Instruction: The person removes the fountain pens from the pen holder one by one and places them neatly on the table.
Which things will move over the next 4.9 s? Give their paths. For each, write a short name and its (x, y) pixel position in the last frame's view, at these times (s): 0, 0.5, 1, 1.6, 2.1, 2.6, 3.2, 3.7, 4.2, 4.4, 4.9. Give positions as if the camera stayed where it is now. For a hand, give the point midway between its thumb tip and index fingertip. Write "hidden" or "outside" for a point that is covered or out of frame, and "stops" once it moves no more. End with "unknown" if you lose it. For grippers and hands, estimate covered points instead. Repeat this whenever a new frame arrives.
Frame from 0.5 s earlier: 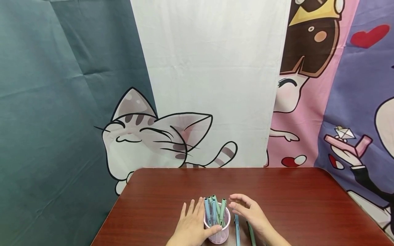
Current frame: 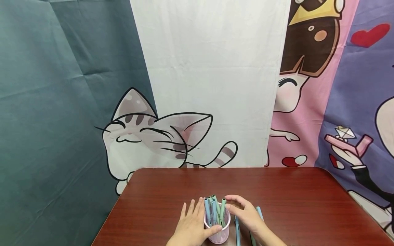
green fountain pen: (222, 217) (222, 216) (222, 216) (223, 214) (227, 207) (235, 201) (249, 202) (258, 205) (267, 211) (269, 213) (274, 217)
right hand: (225, 203) (223, 205) (222, 205) (225, 199) (228, 193) (238, 185) (251, 183) (259, 186) (266, 191) (267, 193) (269, 196)

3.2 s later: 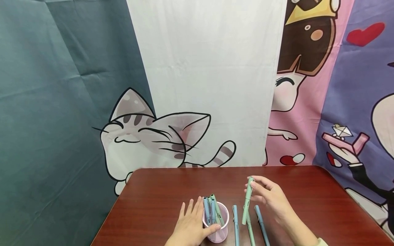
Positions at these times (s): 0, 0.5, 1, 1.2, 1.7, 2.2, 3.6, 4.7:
green fountain pen: (247, 201) (257, 203) (265, 209) (267, 212) (272, 216) (275, 221) (274, 226) (275, 226)
right hand: (249, 182) (257, 185) (264, 190) (265, 191) (267, 195) (269, 201) (268, 209) (266, 207)

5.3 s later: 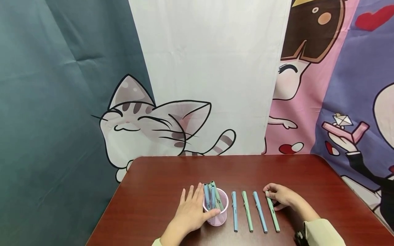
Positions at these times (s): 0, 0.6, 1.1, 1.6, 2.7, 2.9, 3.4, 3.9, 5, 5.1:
right hand: (266, 194) (266, 194) (265, 189) (247, 180) (227, 183) (224, 183) (219, 186) (215, 187) (211, 190) (211, 190)

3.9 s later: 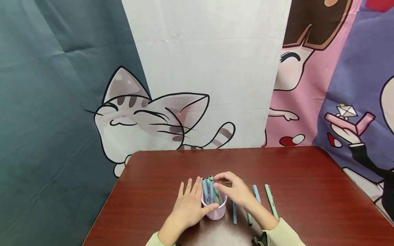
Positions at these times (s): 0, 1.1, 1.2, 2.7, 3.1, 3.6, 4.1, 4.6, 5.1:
blue fountain pen: (212, 195) (211, 194) (211, 194) (218, 186) (226, 181) (239, 179) (253, 183) (261, 187) (272, 192)
right hand: (214, 183) (210, 186) (210, 186) (219, 171) (227, 163) (240, 160) (251, 163) (258, 167) (268, 172)

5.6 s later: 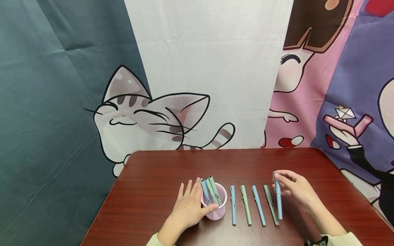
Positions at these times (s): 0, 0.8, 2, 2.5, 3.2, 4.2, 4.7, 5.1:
blue fountain pen: (279, 196) (286, 201) (290, 206) stops
right hand: (275, 176) (280, 181) (282, 189) (282, 190) (280, 190) (277, 185) (259, 180) (249, 179)

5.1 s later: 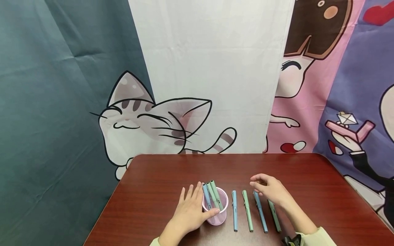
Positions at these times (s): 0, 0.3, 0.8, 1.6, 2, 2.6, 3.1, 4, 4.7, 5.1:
green fountain pen: (217, 196) (217, 196) (217, 196) (217, 196) (217, 196) (217, 196) (216, 197) (218, 196) (219, 188) (224, 184)
right hand: (250, 183) (243, 183) (234, 186) (221, 185) (217, 185) (213, 186) (211, 187) (212, 186) (216, 174) (222, 168)

